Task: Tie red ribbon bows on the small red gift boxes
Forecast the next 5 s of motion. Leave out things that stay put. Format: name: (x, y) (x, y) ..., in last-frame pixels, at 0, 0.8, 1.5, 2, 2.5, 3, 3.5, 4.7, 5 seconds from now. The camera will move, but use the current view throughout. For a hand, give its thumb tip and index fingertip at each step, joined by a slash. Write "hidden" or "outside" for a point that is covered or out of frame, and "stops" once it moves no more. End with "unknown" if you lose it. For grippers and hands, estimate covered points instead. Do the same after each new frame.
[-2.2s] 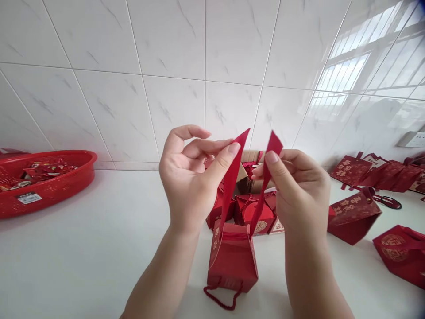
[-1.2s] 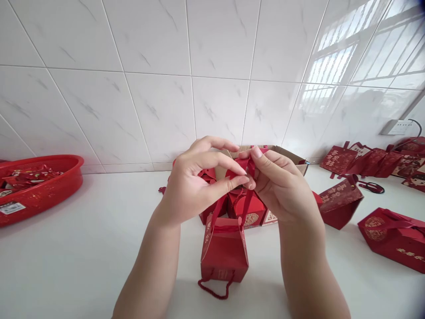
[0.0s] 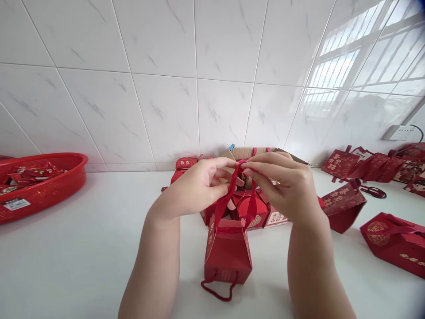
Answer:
small red gift box with red cord handle: (228, 252) (227, 256) (230, 267) (231, 264) (231, 257) stops
red satin ribbon: (239, 167) (242, 167) (232, 204) (233, 222) (230, 224) (231, 226) (231, 228) (231, 229) (233, 232)
left hand: (236, 184)/(251, 170) (231, 162)/(230, 176) (187, 198)/(185, 208) (164, 217)/(161, 218) (159, 226)/(157, 231) (158, 232)/(156, 236) (158, 234)/(157, 240) (168, 227)/(169, 215) (219, 231)/(214, 223)
right hand: (252, 172)/(240, 174) (259, 162)/(254, 172) (302, 196)/(297, 209) (315, 229)/(309, 239) (313, 247)/(310, 255) (318, 260)/(313, 268) (328, 275)/(326, 287) (323, 260)/(321, 251) (262, 238)/(261, 239)

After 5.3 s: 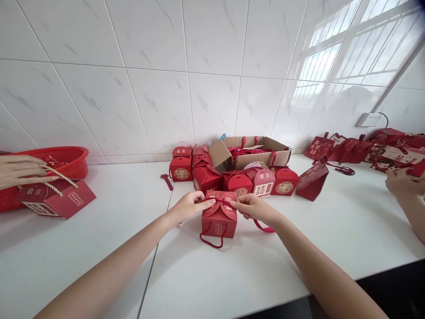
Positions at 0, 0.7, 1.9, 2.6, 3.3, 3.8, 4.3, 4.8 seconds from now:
red satin ribbon: (221, 201) (221, 204) (221, 201) (225, 186) (225, 192) (229, 194) (226, 195) (225, 199)
left hand: (217, 200)/(202, 207) (212, 196)/(201, 208) (215, 198)/(198, 207) (225, 178)/(229, 178) (220, 192)/(215, 193) (225, 204)/(223, 196) (224, 201)/(218, 200) (224, 200)/(218, 198)
right hand: (231, 203)/(247, 211) (231, 200)/(246, 209) (220, 191)/(221, 199) (219, 195)/(219, 203) (219, 196)/(232, 194) (216, 199)/(231, 202) (224, 193)/(240, 192) (221, 204)/(220, 201)

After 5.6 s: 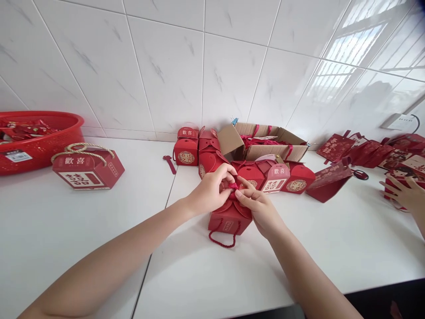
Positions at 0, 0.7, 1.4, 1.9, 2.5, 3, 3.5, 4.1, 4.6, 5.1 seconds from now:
red satin ribbon: (234, 187) (238, 189) (237, 204) (236, 202) (236, 202) (238, 203) (235, 203) (235, 201) (237, 199) (234, 203)
left hand: (233, 190)/(236, 178) (236, 196)/(234, 197) (232, 200)/(235, 201) (228, 197)/(235, 199) (226, 195)/(231, 200) (225, 195)/(227, 204) (226, 193)/(224, 200) (231, 201)/(227, 200) (241, 198)/(236, 204) (242, 195)/(234, 202)
right hand: (236, 190)/(233, 201) (238, 193)/(235, 206) (257, 223)/(252, 210) (246, 196)/(245, 194) (249, 204)/(239, 196) (258, 202)/(236, 201) (251, 204)/(241, 207) (247, 190)/(245, 198) (252, 196)/(253, 192) (259, 223)/(255, 226)

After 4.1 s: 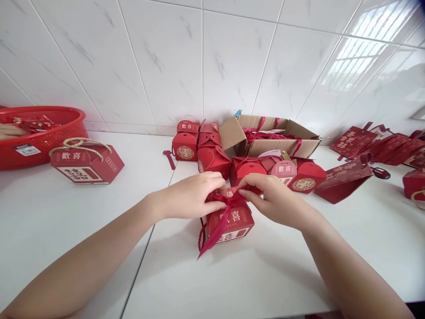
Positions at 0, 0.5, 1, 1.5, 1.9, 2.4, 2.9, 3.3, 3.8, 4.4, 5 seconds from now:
red satin ribbon: (231, 202) (233, 200) (230, 204) (231, 206) (230, 203) (229, 203) (228, 203) (227, 205) (225, 205) (222, 203) (221, 203)
left hand: (226, 202)/(222, 201) (237, 199)/(233, 205) (239, 196)/(230, 203) (242, 194)/(237, 199) (221, 204)/(225, 199) (220, 198)/(224, 205) (220, 196)/(222, 205) (222, 193)/(222, 201) (219, 195)/(215, 201) (217, 196)/(213, 201) (210, 189)/(209, 197)
right hand: (244, 191)/(242, 199) (250, 198)/(251, 194) (256, 228)/(251, 231) (236, 241)/(244, 233) (253, 201)/(247, 201) (250, 202)/(245, 204) (257, 199)/(243, 213) (267, 205)/(237, 215) (269, 210)/(240, 220) (265, 212)/(228, 202) (270, 220)/(226, 215)

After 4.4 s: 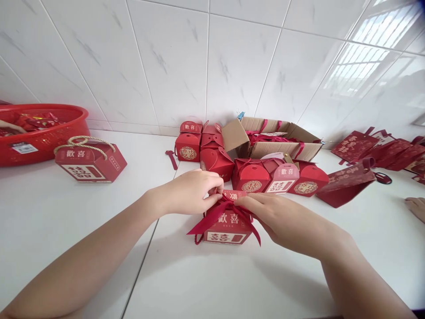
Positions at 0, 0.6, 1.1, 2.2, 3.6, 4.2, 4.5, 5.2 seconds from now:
small red gift box with red cord handle: (227, 220) (227, 221) (229, 220) (228, 220) (233, 214) (228, 211) (227, 212) (229, 215)
red satin ribbon: (225, 205) (224, 205) (223, 204) (238, 198) (229, 203) (230, 199) stops
left hand: (220, 197)/(216, 202) (213, 190)/(212, 198) (210, 193)/(208, 202) (234, 199)/(227, 203) (223, 220)/(212, 236) (215, 177)/(203, 187) (227, 191)/(220, 191) (222, 190)/(217, 193)
right hand: (267, 215)/(231, 203) (273, 223)/(229, 216) (280, 214)/(230, 207) (255, 209)/(261, 221) (225, 187)/(226, 196) (252, 165)/(251, 181) (247, 214)/(244, 196) (264, 193)/(264, 184)

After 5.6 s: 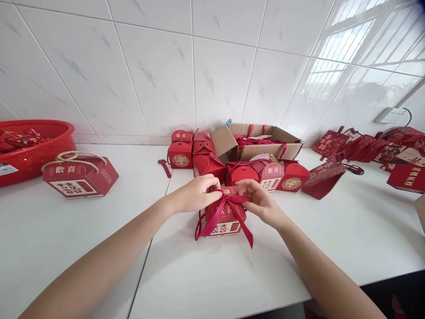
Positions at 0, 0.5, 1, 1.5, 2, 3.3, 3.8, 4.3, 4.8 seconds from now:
red satin ribbon: (226, 198) (230, 200) (232, 200) (232, 202) stops
right hand: (243, 203)/(238, 186) (242, 197)/(242, 190) (249, 202)/(233, 197) (249, 203)/(231, 201) (250, 203)/(231, 202) (252, 206)/(234, 196) (264, 203)/(251, 180) (260, 200)/(256, 189) (262, 202)/(257, 189)

